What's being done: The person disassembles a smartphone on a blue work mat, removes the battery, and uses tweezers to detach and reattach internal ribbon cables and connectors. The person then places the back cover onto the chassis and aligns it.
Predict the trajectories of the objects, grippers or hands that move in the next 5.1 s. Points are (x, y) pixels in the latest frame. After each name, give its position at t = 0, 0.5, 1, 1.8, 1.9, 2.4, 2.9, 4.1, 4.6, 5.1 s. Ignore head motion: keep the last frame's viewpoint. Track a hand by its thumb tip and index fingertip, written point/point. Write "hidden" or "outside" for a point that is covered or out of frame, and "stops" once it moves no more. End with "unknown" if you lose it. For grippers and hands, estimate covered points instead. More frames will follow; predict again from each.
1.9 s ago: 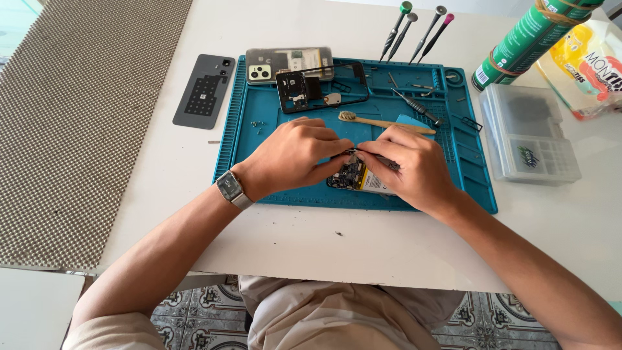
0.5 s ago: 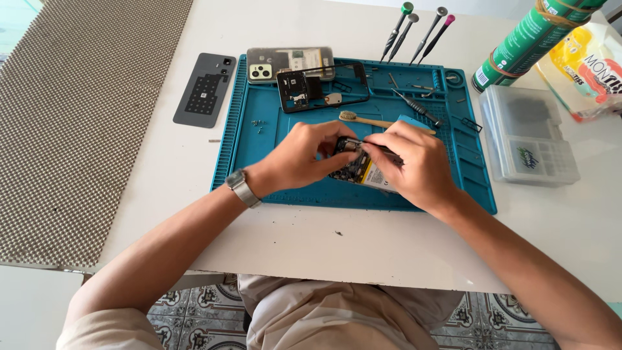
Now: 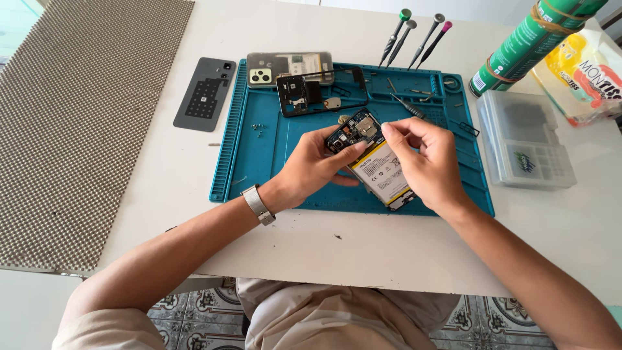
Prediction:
opened smartphone chassis with battery: (374, 160) (359, 167) (344, 174) (343, 180) (343, 180) (341, 185) (343, 186) (349, 188) stops
left hand: (360, 146)/(365, 145) (346, 129)/(346, 141) (359, 148)/(350, 137) (366, 159)/(357, 135) (367, 158)/(356, 139) (367, 168)/(359, 143) (365, 158)/(360, 147) (364, 158)/(354, 145) (364, 159)/(353, 148) (365, 160)/(356, 151)
right hand: (386, 131)/(380, 135) (380, 140)/(370, 132) (379, 145)/(372, 146) (380, 150)/(372, 149) (381, 150)/(373, 150) (375, 149)/(377, 160) (378, 150)/(372, 158) (377, 158)/(367, 149) (378, 158)/(366, 155) (377, 162)/(368, 154)

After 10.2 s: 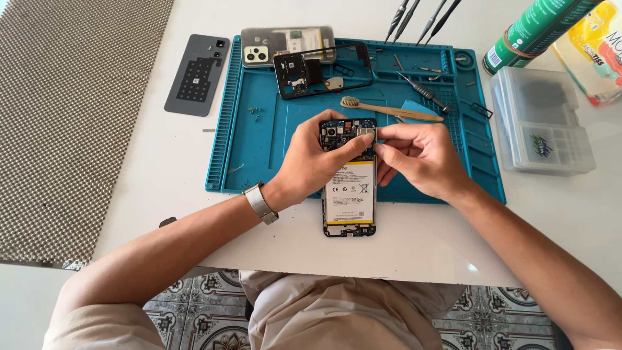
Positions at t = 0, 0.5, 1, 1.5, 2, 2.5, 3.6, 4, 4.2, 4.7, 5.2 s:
opened smartphone chassis with battery: (348, 177) (348, 177) (348, 177) (348, 176) (346, 176) (348, 175) (348, 175) (349, 175) (350, 176) (367, 202) (367, 207)
left hand: (367, 141)/(354, 137) (367, 141)/(353, 139) (367, 138)/(353, 136) (367, 138)/(352, 136) (364, 136)/(353, 136) (363, 137)/(353, 133) (366, 143)/(355, 133) (365, 144)/(355, 133) (368, 144)/(357, 132) (357, 161)/(364, 138) (358, 166)/(361, 153)
right hand: (381, 147)/(368, 142) (381, 145)/(368, 142) (380, 143)/(367, 139) (381, 146)/(368, 139) (376, 148)/(366, 144) (383, 148)/(368, 139) (379, 147)/(368, 140) (380, 149)/(368, 140) (380, 147)/(367, 142) (374, 167)/(361, 164) (371, 172)/(358, 172)

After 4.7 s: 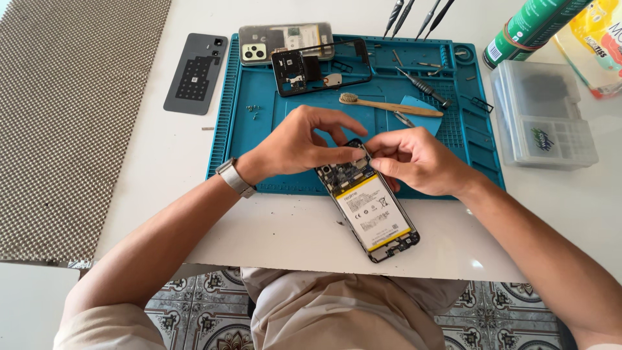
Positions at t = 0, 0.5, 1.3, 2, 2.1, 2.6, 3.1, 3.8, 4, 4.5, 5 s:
left hand: (356, 158)/(363, 135) (357, 164)/(361, 150) (353, 171)/(358, 153) (351, 166)/(358, 153) (352, 166)/(358, 152) (351, 165)/(359, 154) (351, 162)/(360, 152) (354, 164)/(354, 143) (354, 164)/(354, 143) (352, 165)/(355, 144) (352, 161)/(364, 144)

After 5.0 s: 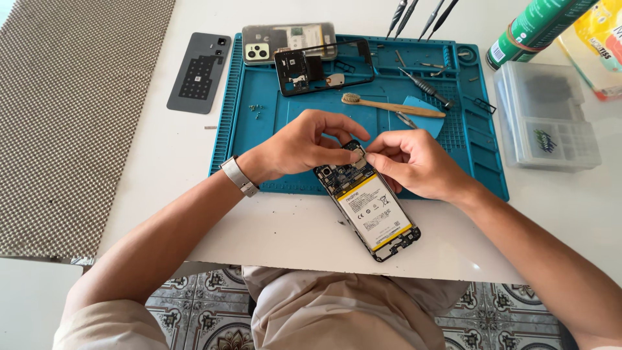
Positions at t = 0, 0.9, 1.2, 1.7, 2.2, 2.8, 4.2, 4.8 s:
opened smartphone chassis with battery: (366, 199) (366, 198) (368, 198) (370, 199) (371, 198) (370, 198) (369, 161) (369, 165)
left hand: (355, 161)/(367, 144) (358, 155)/(366, 145) (357, 157)/(366, 145) (357, 157)/(368, 144) (357, 156)/(368, 145) (357, 156)/(366, 145) (336, 137)/(335, 127) (334, 150)/(332, 137)
right hand: (370, 160)/(364, 164) (370, 160)/(366, 164) (370, 161)/(366, 166) (371, 162)/(367, 166) (372, 161)/(367, 166) (371, 160)/(366, 164) (368, 195)/(364, 135) (369, 196)/(359, 141)

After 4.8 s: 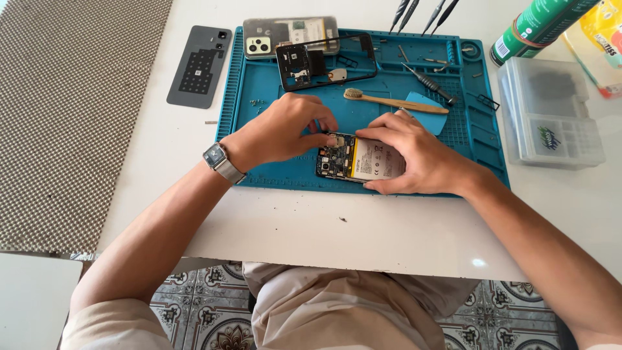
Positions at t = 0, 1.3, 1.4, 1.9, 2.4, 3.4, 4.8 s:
left hand: (335, 145)/(332, 131) (331, 144)/(311, 150) (333, 142)/(309, 149) (330, 145)/(325, 141) (329, 144)/(325, 140) (326, 144)/(329, 139) (326, 139)/(327, 132)
right hand: (370, 191)/(360, 136) (369, 188)/(355, 137) (368, 187)/(354, 137) (367, 187)/(351, 130) (367, 187)/(349, 137) stops

